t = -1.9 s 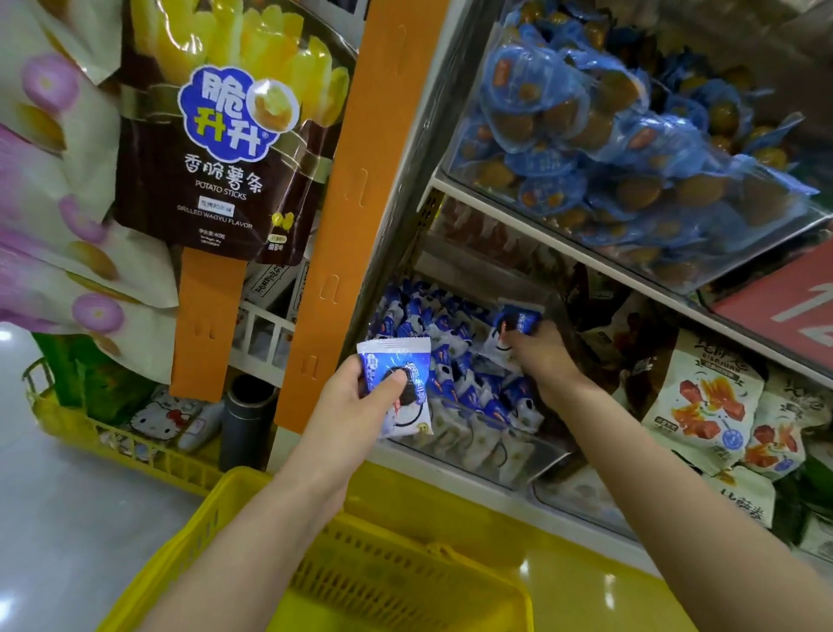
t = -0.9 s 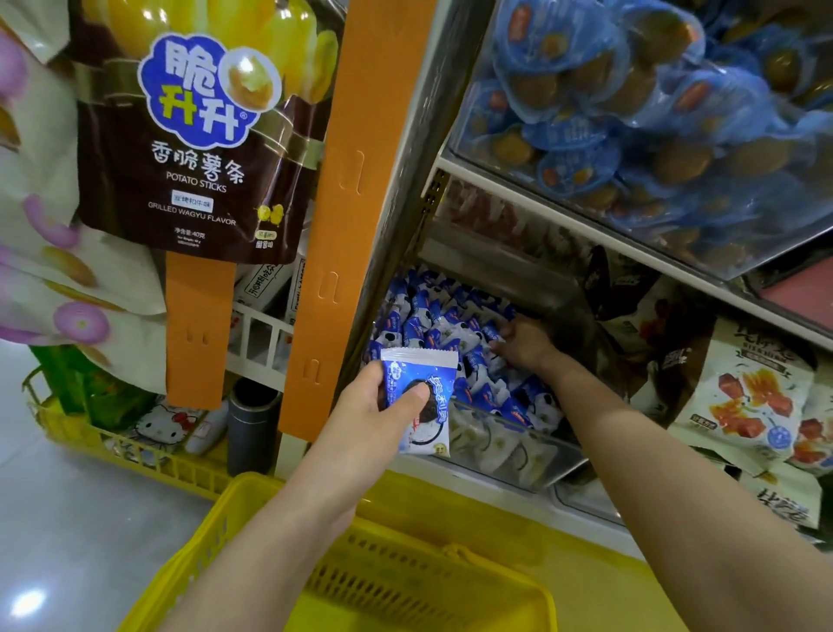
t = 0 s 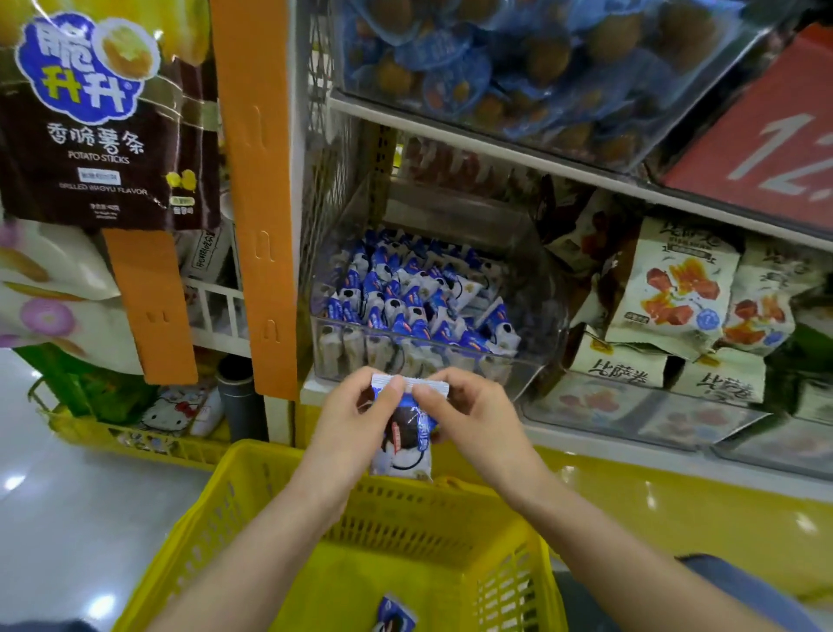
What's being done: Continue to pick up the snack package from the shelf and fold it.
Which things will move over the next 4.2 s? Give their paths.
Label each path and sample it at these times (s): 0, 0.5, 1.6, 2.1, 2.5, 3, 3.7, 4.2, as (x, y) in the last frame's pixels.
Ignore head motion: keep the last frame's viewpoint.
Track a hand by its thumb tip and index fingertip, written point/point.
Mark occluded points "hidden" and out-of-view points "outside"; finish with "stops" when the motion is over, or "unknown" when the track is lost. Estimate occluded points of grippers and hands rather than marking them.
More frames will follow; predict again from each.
blue and white Oreo packet: (406, 426) (423, 386) (401, 407) (430, 371) (410, 379) (398, 386) (406, 408) (408, 381)
left hand: (403, 374)/(410, 389) (424, 399)/(417, 387) (393, 359)/(398, 372) (405, 373)/(397, 354) (408, 367)/(409, 350) (399, 365)/(415, 342) (410, 382)/(421, 376) (375, 360)/(388, 374)
right hand: (408, 387)/(412, 401) (453, 355)/(449, 365) (414, 380)/(415, 375) (458, 337)/(457, 346) (420, 364)/(416, 338) (389, 400)/(400, 345) (412, 387)/(406, 376) (382, 396)/(409, 354)

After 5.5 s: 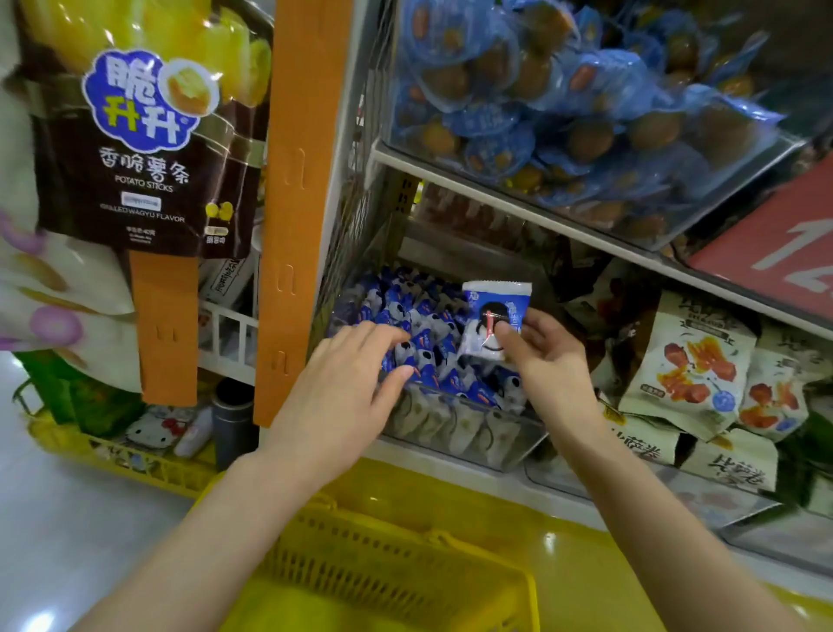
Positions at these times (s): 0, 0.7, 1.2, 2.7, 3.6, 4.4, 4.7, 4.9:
blue and white Oreo packet: hidden hidden hidden (415, 344) (428, 489) (436, 450) (420, 423) (412, 456)
left hand: (413, 361)/(416, 324) (398, 379)/(395, 390) (395, 370)/(396, 378) (382, 367)/(389, 366) (425, 443)/(427, 455) (436, 457)/(431, 444) (391, 418)/(398, 417) (396, 423)/(404, 434)
right hand: (496, 321)/(500, 307) (490, 324)/(499, 322) (468, 322)/(482, 327) (428, 332)/(432, 317) (426, 456)/(427, 455) (468, 411)/(466, 421) (448, 442)/(447, 437) (426, 446)/(442, 395)

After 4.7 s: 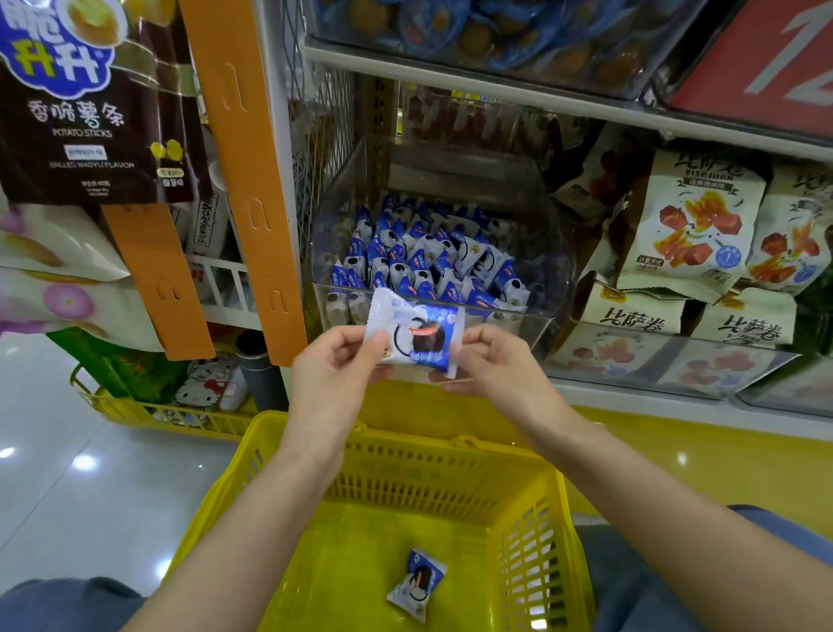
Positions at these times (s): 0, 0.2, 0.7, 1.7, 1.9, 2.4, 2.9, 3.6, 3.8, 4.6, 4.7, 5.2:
blue and white Oreo packet: (415, 332) (409, 361) (421, 395) (408, 335) (418, 337) (423, 347) (407, 341) (417, 301) (437, 200) (380, 195) (377, 194) (375, 201)
left hand: (384, 330)/(391, 329) (389, 333)/(398, 342) (415, 340)/(423, 352) (396, 327)/(389, 292) (417, 337)/(402, 292) (406, 342)/(418, 307) (384, 326)/(406, 317) (384, 287)/(391, 269) (381, 266)/(380, 247) (379, 286)/(374, 302) stops
right hand: (447, 347)/(445, 342) (421, 350)/(431, 301) (420, 351)/(420, 347) (430, 325)/(414, 318) (430, 329)/(423, 328) (416, 349)/(430, 328) (408, 346)/(408, 309) (422, 300)/(409, 288) (440, 195)/(433, 199) (370, 201)/(390, 205) (368, 203)/(386, 209) (370, 192)/(375, 197)

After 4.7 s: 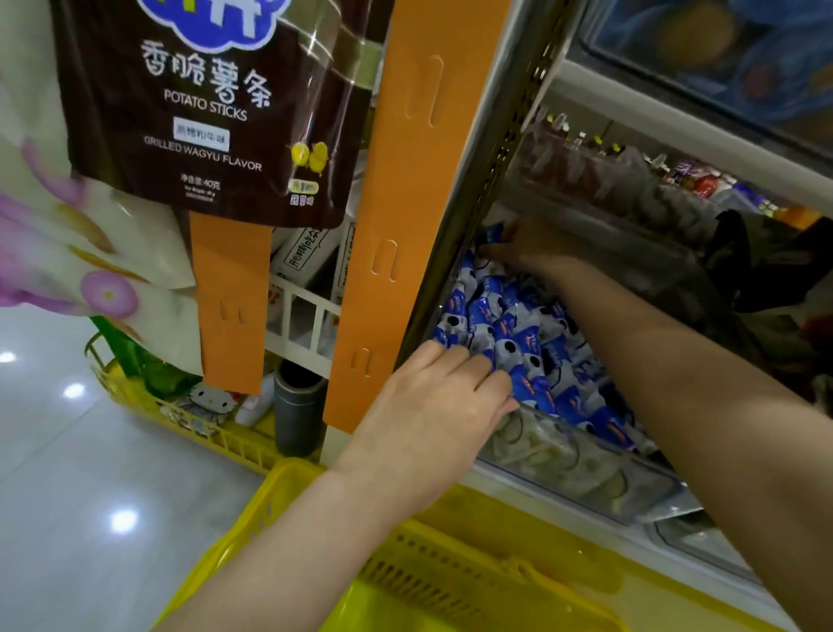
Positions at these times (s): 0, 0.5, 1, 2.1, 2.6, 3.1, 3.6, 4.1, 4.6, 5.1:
blue and white Oreo packet: hidden hidden hidden (539, 584) (526, 619) (543, 528) (559, 621) (577, 555) (553, 533) (554, 550)
left hand: (513, 387)/(491, 400) (513, 386)/(493, 400) (513, 392)/(494, 402) (553, 522)/(563, 532) (535, 521)/(545, 538) (502, 477)/(523, 497) (549, 520)/(565, 543) (592, 578)/(585, 523) (555, 522)/(577, 501) (543, 540)/(543, 479)
right hand: (477, 248)/(495, 261) (483, 237)/(483, 242) (488, 246)/(492, 261) (560, 514)/(560, 542) (543, 553)/(547, 561) (553, 565)/(557, 521) (560, 558)/(573, 578) (601, 507)/(592, 519) (568, 529)/(568, 484) (584, 516)/(582, 514)

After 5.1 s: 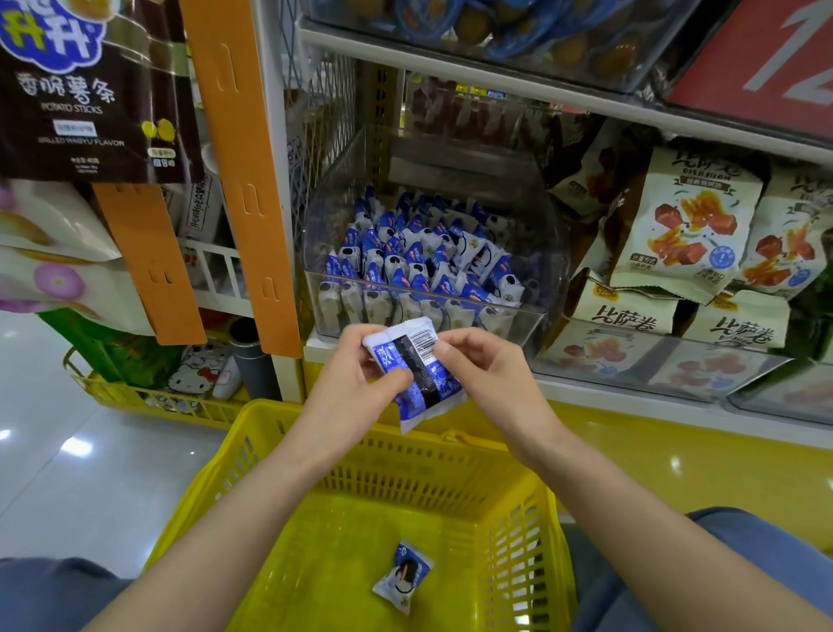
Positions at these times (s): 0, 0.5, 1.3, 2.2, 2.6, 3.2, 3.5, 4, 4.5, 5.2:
blue and white Oreo packet: (415, 371) (413, 372) (414, 370) (339, 284) (289, 236) (291, 235) (293, 254) (326, 226) (406, 158) (392, 196)
blue and white Oreo packet: hidden hidden hidden hidden hidden (416, 157) (358, 227) (307, 283) (292, 252) (300, 244)
left hand: (408, 368)/(401, 328) (412, 365)/(409, 311) (391, 346)/(399, 354) (349, 280)/(357, 269) (295, 231)/(300, 221) (300, 230)/(303, 217) (305, 235)/(331, 237) (323, 263)/(344, 244) (296, 238)/(295, 224) (306, 230)/(306, 218)
right hand: (431, 344)/(426, 341) (405, 398)/(411, 350) (398, 374)/(404, 336) (387, 239)/(376, 234) (397, 188)/(406, 193) (415, 137)/(422, 137) (356, 202)/(356, 205) (336, 251)/(326, 260) (401, 157)/(413, 161) (385, 200)/(403, 204)

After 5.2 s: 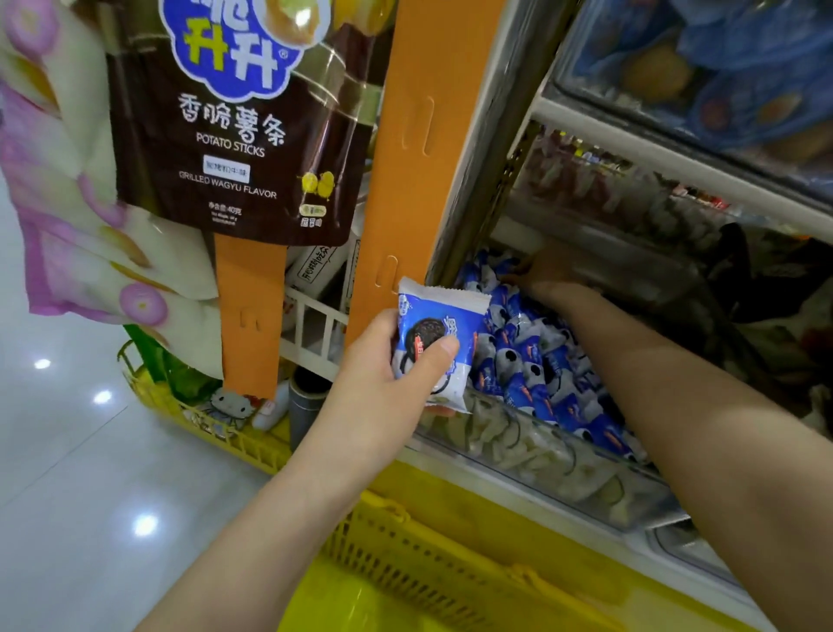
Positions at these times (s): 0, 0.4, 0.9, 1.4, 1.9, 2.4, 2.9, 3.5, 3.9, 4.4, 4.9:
blue and white Oreo packet: (437, 345) (461, 381) (515, 542) (579, 499) (538, 589) (537, 608) (556, 495) (573, 511) (576, 519) (552, 541) (544, 468)
left hand: (450, 331)/(451, 314) (478, 371)/(476, 353) (517, 466)/(526, 487) (554, 524)/(541, 482) (535, 513)/(540, 535) (537, 507)/(539, 533) (526, 464)/(561, 493) (564, 517)/(552, 469) (565, 544)/(570, 492) (543, 525)/(549, 499) (561, 475)/(572, 463)
right hand: (498, 271)/(513, 277) (537, 257)/(515, 271) (538, 483)/(531, 501) (622, 487)/(628, 501) (529, 567)/(531, 519) (550, 534)/(545, 549) (603, 538)/(588, 521) (583, 509)/(561, 472) (577, 513)/(569, 502) (534, 533)/(541, 511) (539, 525)/(564, 450)

